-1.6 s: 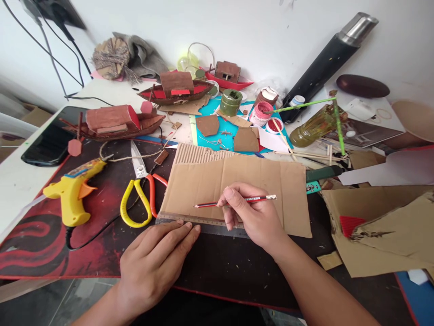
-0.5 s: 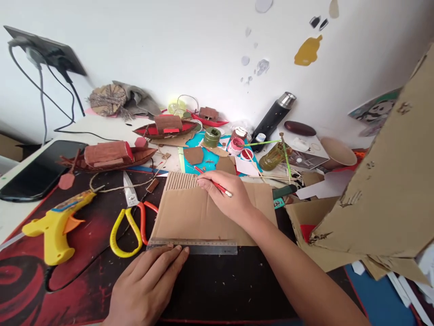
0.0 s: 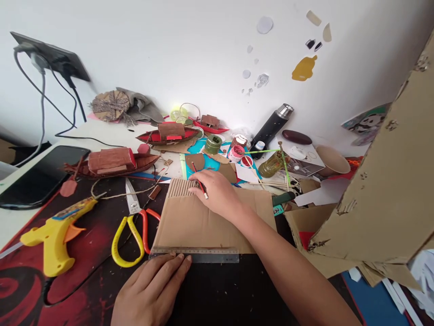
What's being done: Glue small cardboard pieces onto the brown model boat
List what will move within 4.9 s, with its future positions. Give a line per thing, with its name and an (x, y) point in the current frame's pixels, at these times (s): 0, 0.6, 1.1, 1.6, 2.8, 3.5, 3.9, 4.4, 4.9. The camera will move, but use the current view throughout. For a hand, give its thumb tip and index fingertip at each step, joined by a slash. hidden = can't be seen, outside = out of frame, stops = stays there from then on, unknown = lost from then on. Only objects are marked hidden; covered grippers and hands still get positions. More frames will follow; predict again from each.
red pencil: (200, 181) (199, 181) (207, 183) (226, 195) (242, 219) stops
clear plastic ruler: (195, 254) (195, 254) (195, 254) (195, 255) (197, 255) (197, 254) (197, 254) (188, 263) (188, 260)
left hand: (171, 275)/(189, 260) (171, 275)/(188, 260) (171, 274)/(189, 260) (173, 273)/(189, 259) (176, 269)/(190, 258) (176, 269)/(190, 259) (176, 271)/(190, 259) (161, 273)/(180, 258) (163, 253)/(177, 248)
right hand: (189, 189)/(187, 183) (191, 189)/(190, 189) (200, 187)/(199, 190) (215, 193)/(210, 195) (240, 205)/(233, 223) stops

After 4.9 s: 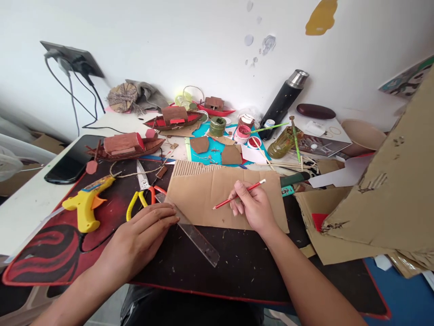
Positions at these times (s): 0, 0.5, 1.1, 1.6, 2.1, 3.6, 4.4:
red pencil: (239, 195) (239, 194) (238, 195) (237, 194) (238, 191) (213, 188) (214, 189)
clear plastic ruler: (190, 230) (185, 231) (176, 229) (174, 235) (175, 237) (173, 257) (172, 260)
left hand: (167, 222)/(179, 219) (170, 224)/(185, 218) (174, 227)/(180, 204) (169, 230)/(187, 209) (170, 231)/(186, 210) (174, 242)/(181, 224) (173, 238)/(181, 226)
right hand: (234, 180)/(230, 200) (233, 180)/(230, 200) (232, 181)/(229, 200) (231, 180)/(228, 200) (232, 178)/(229, 197) (207, 173)/(206, 193) (208, 174)/(206, 194)

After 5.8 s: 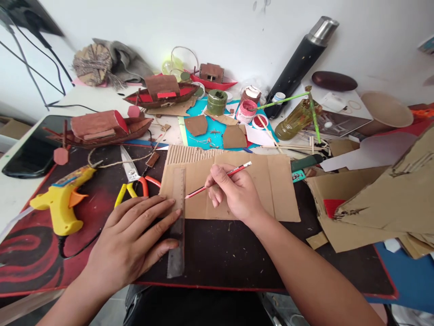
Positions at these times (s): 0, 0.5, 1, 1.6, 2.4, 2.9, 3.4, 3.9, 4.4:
left hand: (174, 235)/(182, 211) (163, 221)/(182, 203) (166, 220)/(177, 205) (165, 223)/(179, 208) stops

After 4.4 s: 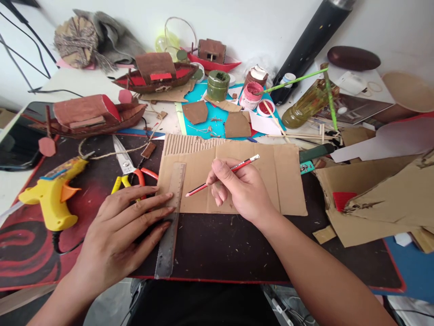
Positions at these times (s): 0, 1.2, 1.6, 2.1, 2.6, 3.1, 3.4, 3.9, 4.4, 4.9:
red pencil: (222, 176) (222, 177) (221, 176) (221, 181) (222, 181) (222, 181) (222, 181) (221, 181) (216, 186) (212, 190)
right hand: (209, 156)/(210, 184) (209, 158)/(209, 186) (208, 158)/(210, 185) (206, 163)/(209, 186) (211, 162)/(208, 188) (211, 161)/(208, 187) (208, 162)/(209, 187) (208, 163)/(207, 187) (199, 172)/(199, 193) (192, 181)/(195, 200)

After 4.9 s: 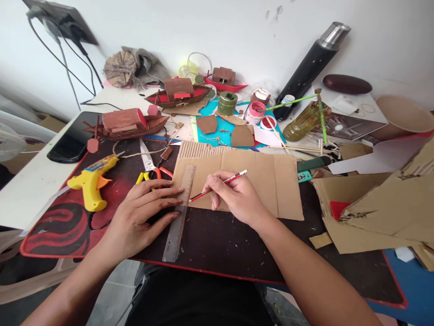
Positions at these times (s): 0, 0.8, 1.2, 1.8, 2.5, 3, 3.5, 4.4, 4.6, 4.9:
right hand: (203, 175)/(203, 195) (201, 175)/(202, 195) (209, 168)/(206, 188) (206, 169)/(204, 189) stops

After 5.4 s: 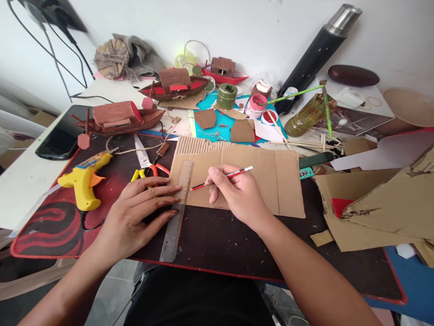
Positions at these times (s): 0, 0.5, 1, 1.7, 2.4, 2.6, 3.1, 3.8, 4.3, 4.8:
right hand: (206, 165)/(205, 186) (204, 166)/(204, 187) (203, 167)/(204, 188) (210, 162)/(207, 182) (211, 160)/(206, 176) stops

